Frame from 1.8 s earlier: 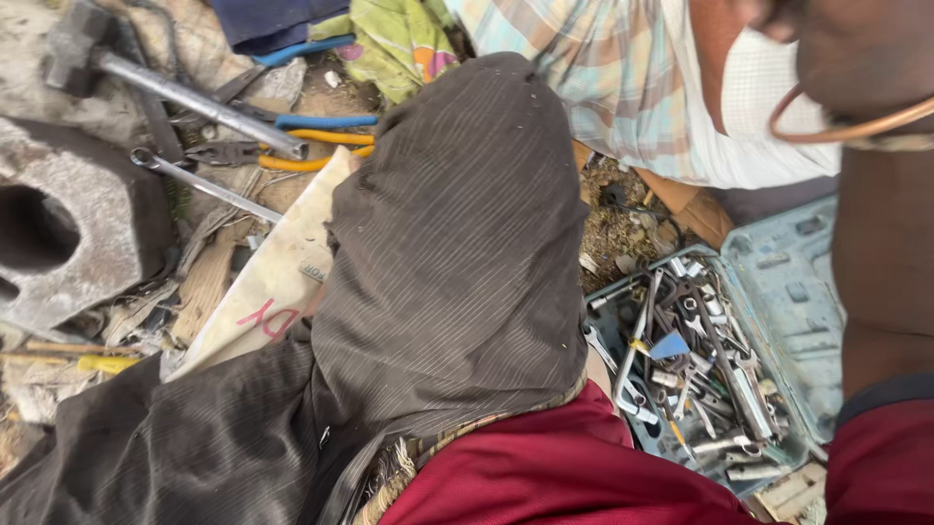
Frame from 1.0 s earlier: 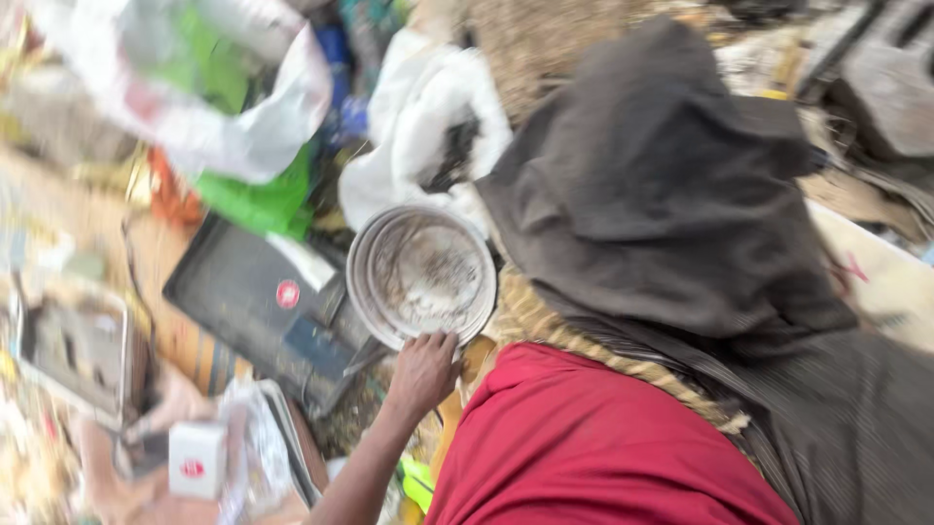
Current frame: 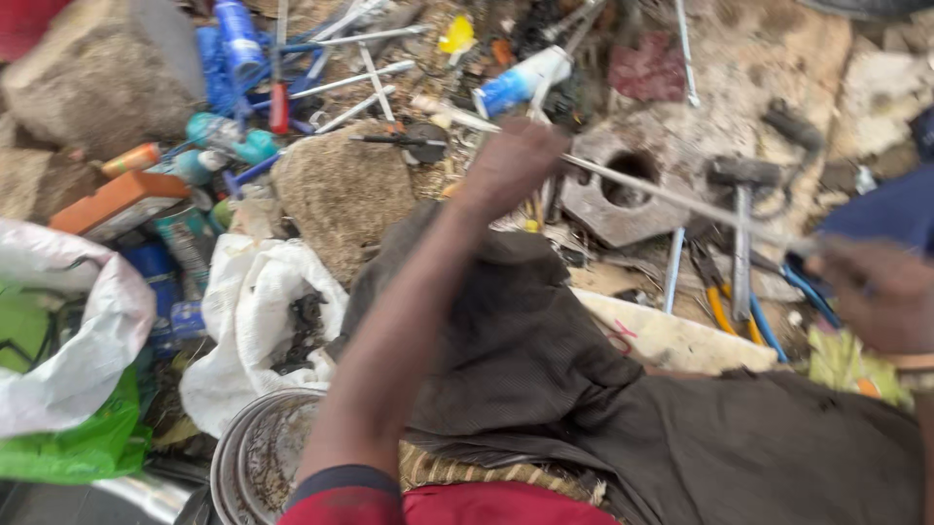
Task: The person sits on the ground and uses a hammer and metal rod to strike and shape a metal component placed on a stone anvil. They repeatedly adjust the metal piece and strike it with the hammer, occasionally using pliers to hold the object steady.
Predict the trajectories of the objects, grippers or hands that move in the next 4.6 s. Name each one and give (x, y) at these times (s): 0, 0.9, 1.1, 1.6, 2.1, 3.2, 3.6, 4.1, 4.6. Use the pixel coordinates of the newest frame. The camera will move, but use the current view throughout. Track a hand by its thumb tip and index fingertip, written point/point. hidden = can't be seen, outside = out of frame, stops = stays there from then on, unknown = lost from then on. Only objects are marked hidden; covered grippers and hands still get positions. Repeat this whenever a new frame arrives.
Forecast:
long thin metal rod: (635, 184) (686, 116) (681, 116) (648, 129) (646, 127) (717, 186) (675, 63) (749, 53) (763, 88)
steel-handled hammer: (743, 216) (752, 188) (834, 130) (695, 157) (692, 152) (743, 206) stops
left hand: (555, 162)/(557, 154) (580, 150)/(561, 148) (584, 157)/(566, 162) (581, 148)/(560, 157) (575, 151)/(549, 157) (615, 193)/(599, 203) (612, 141)/(611, 171) (652, 141)/(653, 162) (782, 114)/(791, 141)
right hand: (814, 250)/(815, 243) (734, 203)/(735, 206) (802, 175)/(798, 181) (686, 211)/(718, 195) (685, 193)/(710, 188) outside/(923, 162) (567, 212)/(569, 197) (702, 217)/(713, 195) (684, 243)/(725, 213)

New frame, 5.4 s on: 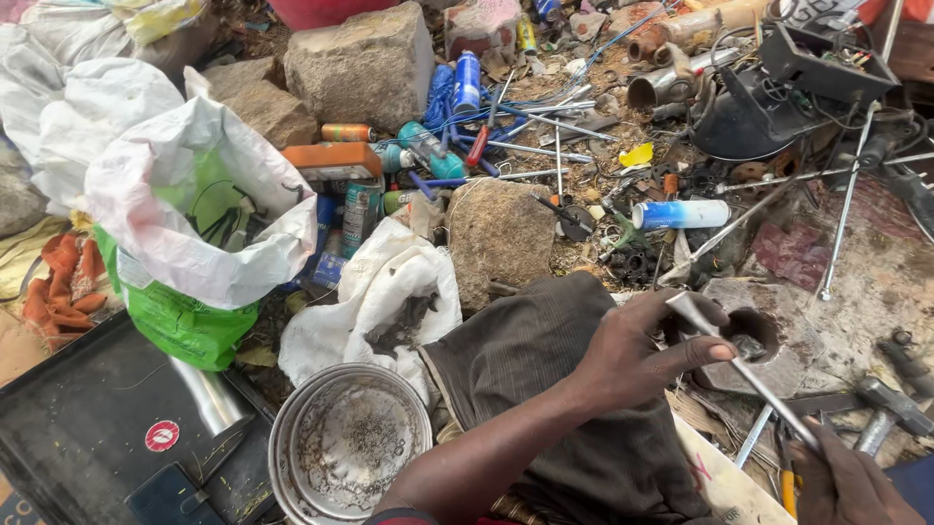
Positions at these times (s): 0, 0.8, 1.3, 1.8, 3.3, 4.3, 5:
long thin metal rod: (693, 314) (591, 162) (594, 221) hidden hidden hidden hidden
white and blue spray can: (682, 214) (682, 214) (682, 214) (682, 214) (682, 214) (668, 221) (587, 155)
left hand: (723, 358)/(713, 326) (573, 315)/(598, 323) (570, 337)/(593, 348) unknown
right hand: (800, 447)/(814, 428) (768, 456)/(781, 451) (747, 460)/(753, 460) (738, 461)/(745, 459) outside/(791, 492) (769, 503)/(772, 475) (760, 494)/(764, 467)

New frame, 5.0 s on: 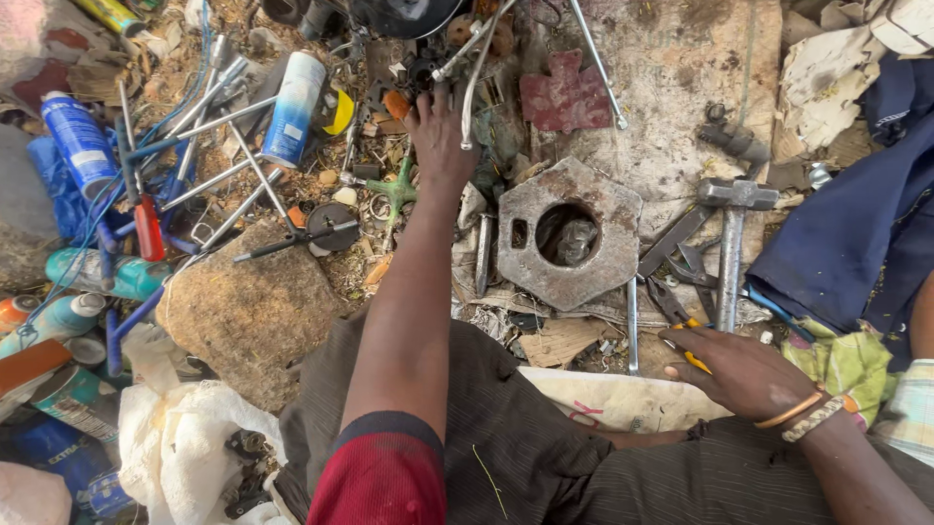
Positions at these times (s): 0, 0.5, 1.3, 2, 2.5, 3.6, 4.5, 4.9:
small buckle-like metal piece: hidden hidden (600, 353) (651, 381) (645, 373) (611, 343) (648, 314) (675, 310)
left hand: (473, 127)/(459, 64) (470, 149)/(452, 103) (579, 321)/(574, 311) (537, 307)/(512, 302) (540, 307)/(532, 317) (583, 366)/(569, 370) (604, 372)/(594, 369) (526, 316)/(511, 311)
right hand: (671, 373)/(667, 329) (663, 362)/(660, 324) (629, 369)/(628, 340) (654, 393)/(653, 368) (656, 389)/(648, 361) (647, 362)/(650, 341) (651, 363)/(651, 336) (677, 349)/(667, 314)

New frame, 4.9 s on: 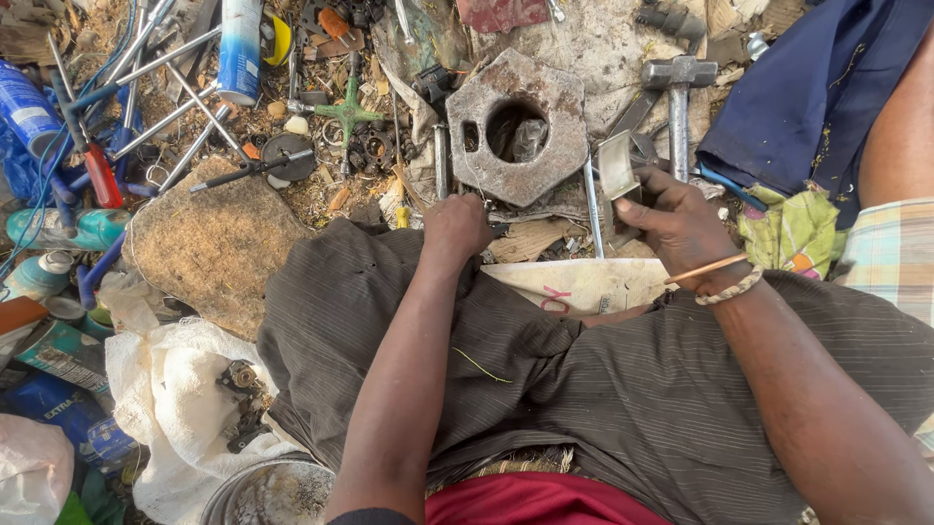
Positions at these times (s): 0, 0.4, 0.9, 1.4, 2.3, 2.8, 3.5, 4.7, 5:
steel-handled hammer: (679, 115) (679, 115) (679, 115) (679, 115) (675, 114) (682, 35) (591, 80) (602, 97) (602, 97)
small buckle-like metal piece: (619, 171) (569, 200) (460, 114) (496, 145) (493, 123) (499, 104) (502, 92) (517, 130) (500, 164)
left hand: (490, 217)/(476, 216) (586, 223)/(581, 208) (463, 123)/(452, 122) (482, 172)/(471, 137) (468, 117)/(467, 124) (467, 116)/(478, 108) (492, 114)/(488, 113) (491, 158)/(488, 151) (514, 182)/(512, 168)
right hand: (624, 205)/(614, 179) (576, 230)/(579, 212) (531, 217)/(548, 211) (509, 207)/(515, 205) (650, 142)/(656, 144) (653, 112)/(659, 106) (597, 151)/(616, 116) (520, 161)/(543, 98) (525, 175)/(522, 161)

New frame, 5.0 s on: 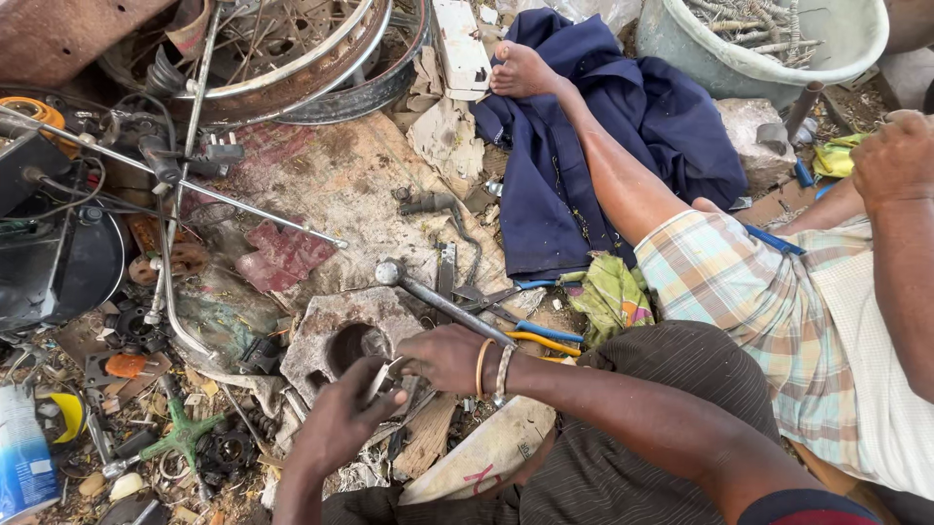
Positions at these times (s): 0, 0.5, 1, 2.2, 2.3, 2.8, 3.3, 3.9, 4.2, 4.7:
steel-handled hammer: (426, 296) (426, 296) (409, 296) (395, 328) (386, 334) (399, 310) (410, 297) (453, 272) stops
small buckle-like metal piece: (379, 381) (379, 386) (359, 344) (354, 329) (355, 328) (361, 322) (357, 318) (406, 354) (435, 370) (479, 409)
left hand: (401, 391)/(392, 375) (407, 398)/(396, 408) (357, 366)/(353, 349) (340, 355)/(343, 343) (343, 357)/(343, 342) (345, 356)/(350, 347) (344, 359)/(343, 348) (400, 372)/(397, 339) (456, 413)/(419, 379) (502, 458)/(475, 434)
right hand: (407, 375)/(397, 365) (423, 379)/(394, 364) (419, 345)/(417, 313) (427, 360)/(442, 345) (419, 366)/(430, 340) (427, 350)/(433, 319) (430, 337)/(438, 314) (438, 342)/(383, 324) (449, 364)/(431, 350) (506, 405)/(499, 388)

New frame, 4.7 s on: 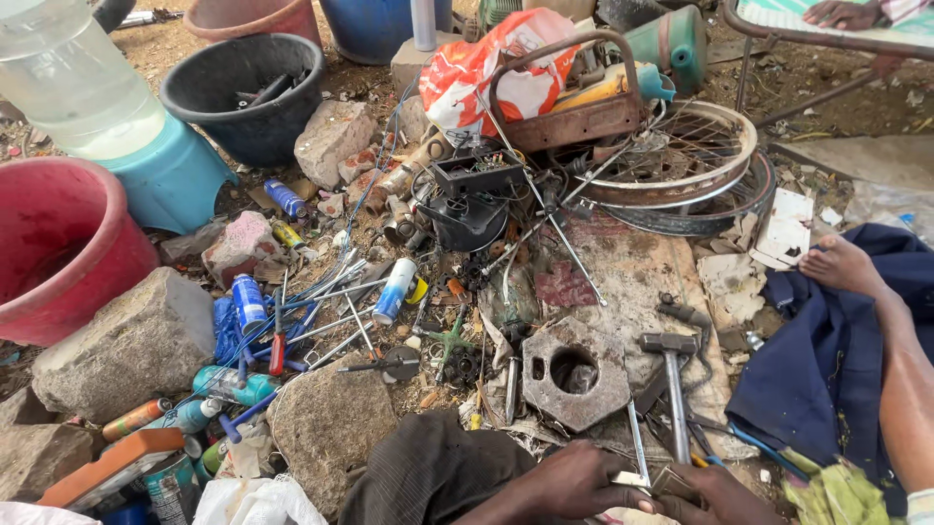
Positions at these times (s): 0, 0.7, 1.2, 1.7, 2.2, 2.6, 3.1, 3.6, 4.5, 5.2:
small buckle-like metal piece: (636, 480) (630, 502) (630, 522) outside (610, 517) (615, 502) (612, 476) (628, 471) (671, 435) (561, 466)
left hand: (641, 510)/(624, 487) outside/(611, 495) outside/(606, 499) outside/(578, 523) outside (617, 499)/(602, 470) (584, 468)/(583, 463) (610, 476)/(600, 455) (620, 413)/(610, 405) (558, 489)/(561, 476)
right hand: (659, 505)/(659, 493) (644, 524)/(633, 484) outside/(631, 517) outside/(609, 519) (621, 521)/(615, 493) (613, 517)/(627, 486) (626, 505)/(622, 459) (642, 462)/(651, 462) (668, 453)/(656, 431) (652, 484)/(643, 461)

